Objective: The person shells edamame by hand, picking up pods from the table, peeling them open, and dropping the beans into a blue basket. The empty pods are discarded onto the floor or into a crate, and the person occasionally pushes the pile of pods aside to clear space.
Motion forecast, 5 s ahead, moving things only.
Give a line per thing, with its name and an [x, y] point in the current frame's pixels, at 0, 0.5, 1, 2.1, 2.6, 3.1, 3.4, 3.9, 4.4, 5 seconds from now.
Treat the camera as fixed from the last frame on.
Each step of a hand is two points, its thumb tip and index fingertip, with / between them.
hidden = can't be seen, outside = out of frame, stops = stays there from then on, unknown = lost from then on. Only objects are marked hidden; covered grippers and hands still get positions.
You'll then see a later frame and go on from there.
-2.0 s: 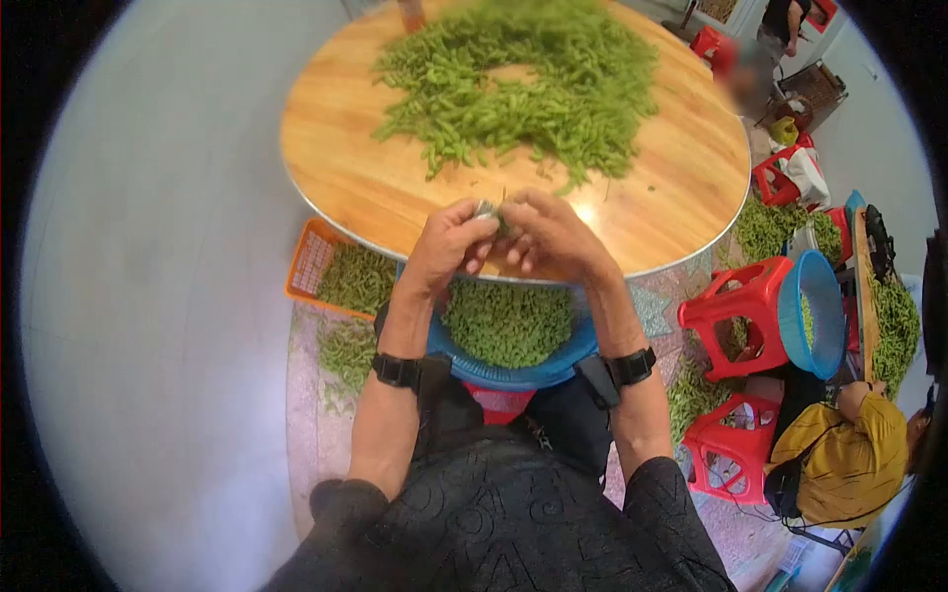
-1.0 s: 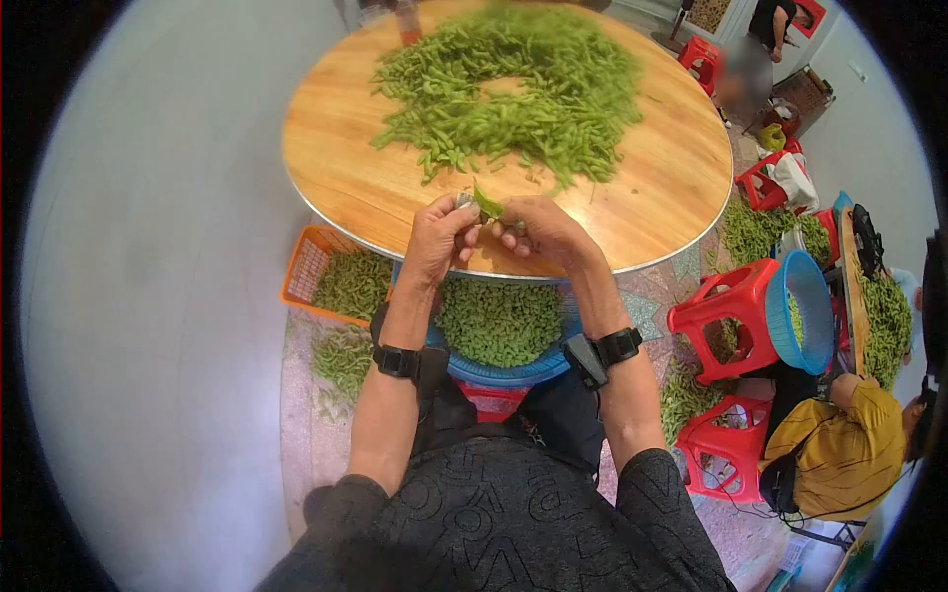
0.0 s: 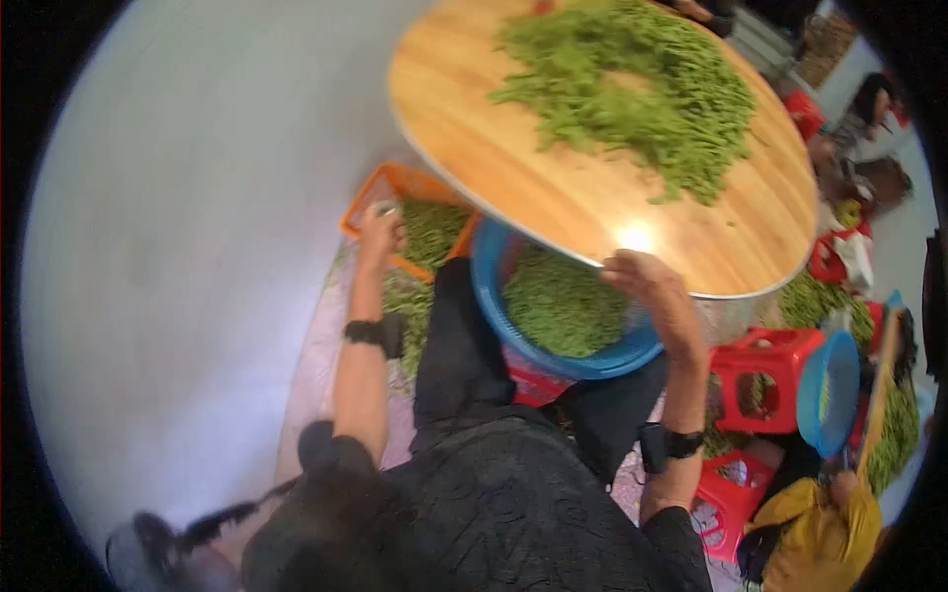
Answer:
left hand: [397, 212]/[393, 212] [451, 191]/[456, 190] [517, 193]/[524, 193] [611, 200]/[610, 211] [610, 203]/[609, 208] stops
right hand: [649, 257]/[618, 255] [715, 175]/[712, 172] [685, 167]/[683, 156] [623, 204]/[625, 190] [620, 215]/[619, 196] [619, 216]/[620, 198] [621, 216]/[621, 199] [634, 216]/[635, 202] [614, 216]/[615, 198] [619, 223]/[620, 205]

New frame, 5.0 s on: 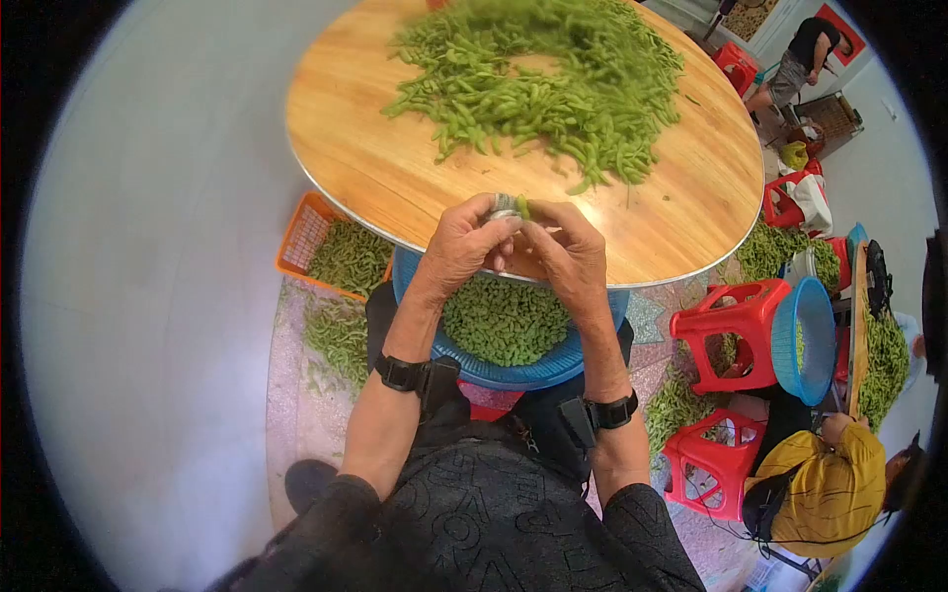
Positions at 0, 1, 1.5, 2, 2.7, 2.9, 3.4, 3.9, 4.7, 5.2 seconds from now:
green edamame pod: [523, 207] [522, 210] [525, 215] [530, 219] [525, 213] [523, 209] [525, 214] [526, 211] [457, 239] hidden
left hand: [514, 219]/[518, 219] [514, 220]/[519, 224] [516, 222]/[519, 226] [516, 223]/[520, 227] [519, 220]/[520, 225] [514, 216]/[517, 221] [519, 217]/[518, 226] [517, 215]/[517, 222] [448, 244]/[452, 245] [316, 273]/[318, 277]
right hand: [530, 229]/[529, 208] [532, 229]/[530, 209] [534, 228]/[530, 214] [544, 210]/[532, 218] [535, 213]/[527, 226] [536, 202]/[519, 209] [533, 198]/[529, 217] [535, 222]/[524, 229] [590, 223]/[537, 232] [571, 221]/[559, 212]

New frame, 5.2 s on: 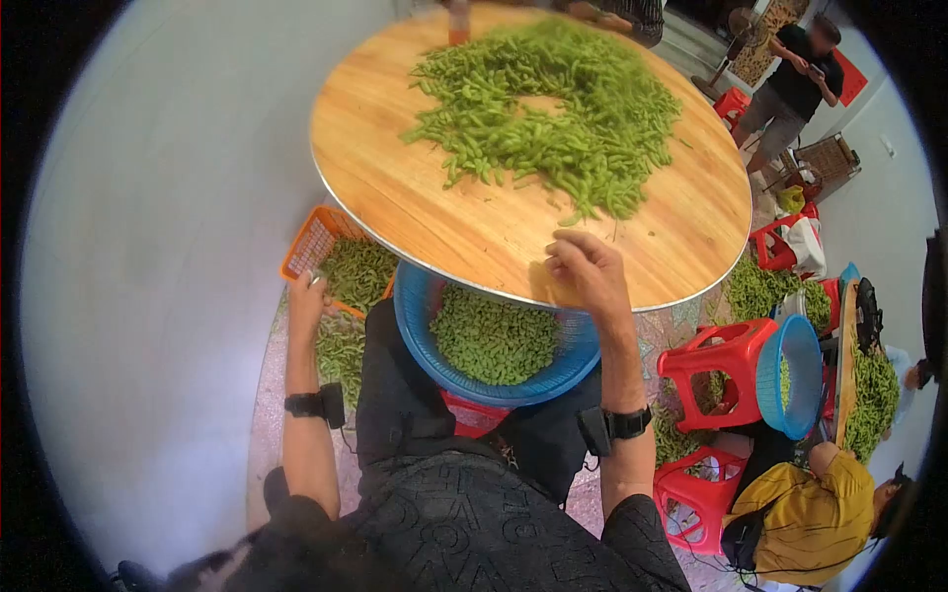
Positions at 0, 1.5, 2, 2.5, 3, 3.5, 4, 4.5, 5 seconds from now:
green edamame pod: hidden [545, 216] [532, 234] stops
left hand: [324, 278]/[325, 282] [520, 232]/[524, 236] [524, 236]/[527, 246] [523, 242]/[525, 249] [526, 242]/[527, 250] [523, 241]/[523, 249] stops
right hand: [560, 246]/[550, 239] [551, 225]/[545, 216] [541, 246]/[537, 226] [537, 253]/[539, 232] [539, 256]/[538, 237] [532, 253]/[530, 237] [540, 255]/[539, 233] [537, 246]/[533, 237] [540, 240]/[534, 252]

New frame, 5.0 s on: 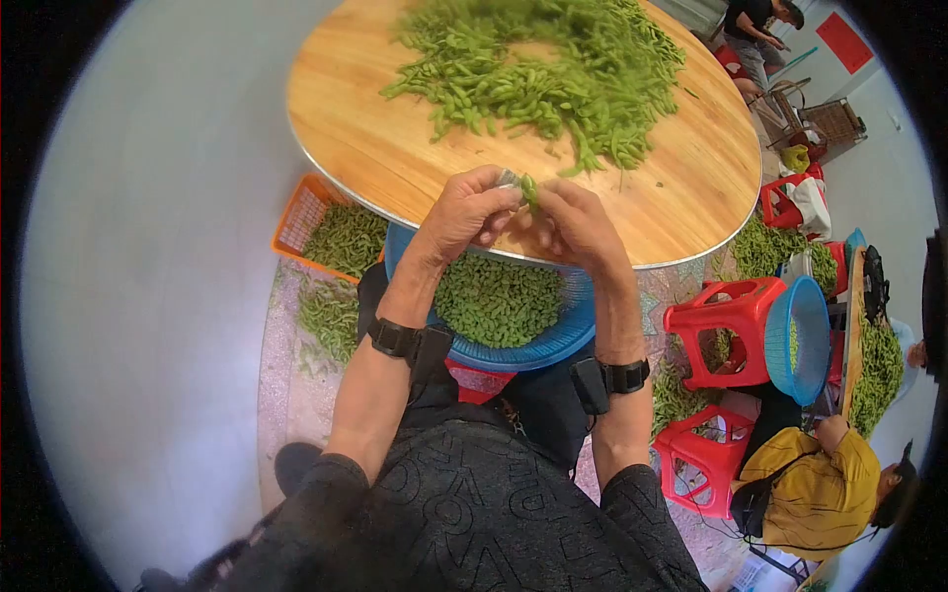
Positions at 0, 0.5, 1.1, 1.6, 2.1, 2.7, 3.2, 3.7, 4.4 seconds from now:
green edamame pod: [529, 191] [529, 185] [523, 189] [528, 183] [486, 187] hidden hidden hidden hidden
green edamame pod: hidden hidden hidden hidden hidden hidden hidden [577, 131] [536, 192]
left hand: [517, 191]/[516, 200] [520, 188]/[516, 198] [521, 185]/[516, 198] [520, 185]/[515, 198] [477, 185]/[481, 189] [321, 234]/[321, 235] [328, 229]/[333, 236] [387, 203]/[394, 198] [521, 195]/[527, 200]
right hand: [539, 192]/[533, 205] [533, 188]/[523, 191] [529, 180]/[524, 194] [533, 190]/[526, 204] [539, 221]/[522, 230] [563, 267]/[535, 241] [583, 130]/[584, 125] [579, 134]/[580, 137] [550, 198]/[537, 187]

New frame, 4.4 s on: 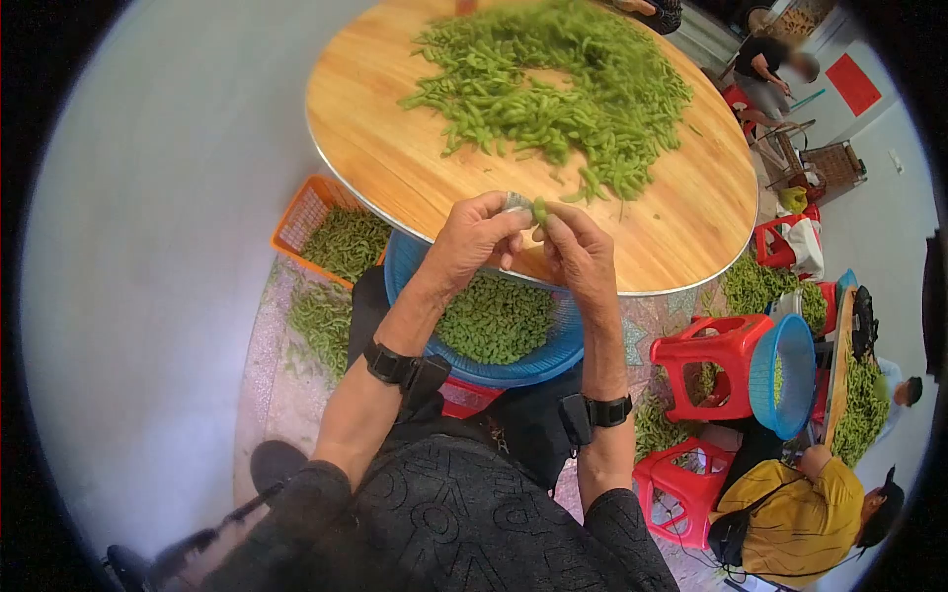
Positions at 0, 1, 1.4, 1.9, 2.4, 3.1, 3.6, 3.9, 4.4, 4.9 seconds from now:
green edamame pod: [539, 213] [533, 222] [540, 217] [536, 210] [537, 210] [544, 215] [536, 208] [534, 210] [536, 213] [399, 220]
left hand: [525, 215]/[530, 220] [524, 224]/[525, 233] [529, 216]/[534, 224] [530, 207]/[531, 217] [532, 214]/[529, 225] [535, 218]/[530, 228] [536, 216]/[532, 227] [537, 218]/[531, 232] [534, 219]/[529, 228] [392, 224]/[401, 220]
right hand: [552, 220]/[540, 208] [547, 232]/[537, 219] [558, 222]/[540, 209] [542, 223]/[541, 207] [550, 214]/[534, 218] [552, 214]/[543, 221] [541, 220]/[541, 210] [551, 212]/[540, 218] [544, 223]/[543, 212] [530, 293]/[524, 290]

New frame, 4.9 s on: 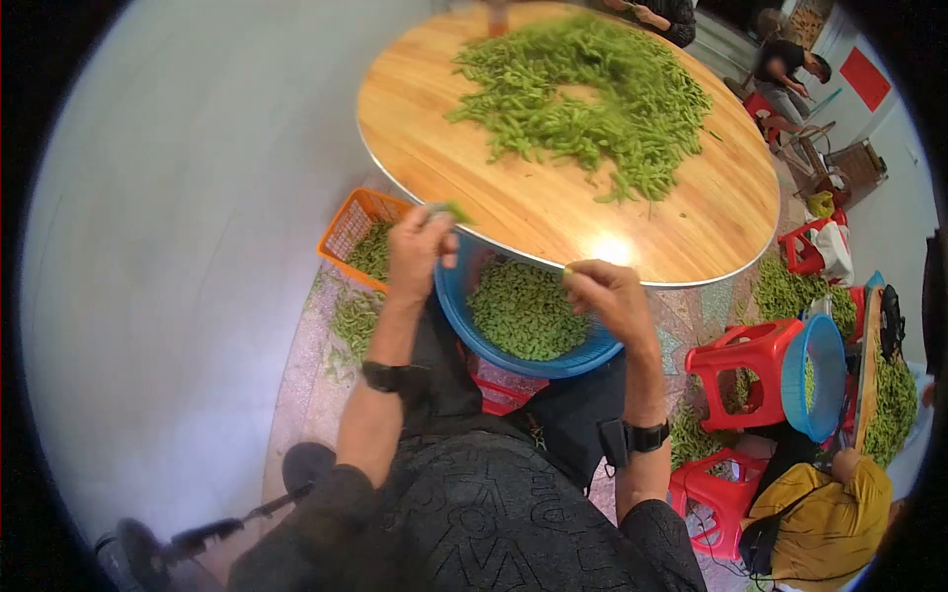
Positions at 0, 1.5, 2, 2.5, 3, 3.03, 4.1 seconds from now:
green edamame pod: hidden hidden [610, 195] [625, 201] [597, 186] [594, 189] [566, 222]
left hand: [447, 216]/[455, 214] [425, 219]/[429, 227] [446, 220]/[453, 223] [476, 224]/[485, 226] [532, 216]/[539, 224] [536, 216]/[542, 223] [556, 231]/[558, 242]
right hand: [571, 277]/[565, 276] [619, 189]/[618, 187] [627, 204]/[626, 200] [621, 204]/[627, 196] [604, 203]/[600, 199] [600, 208]/[596, 202] [577, 243]/[578, 222]

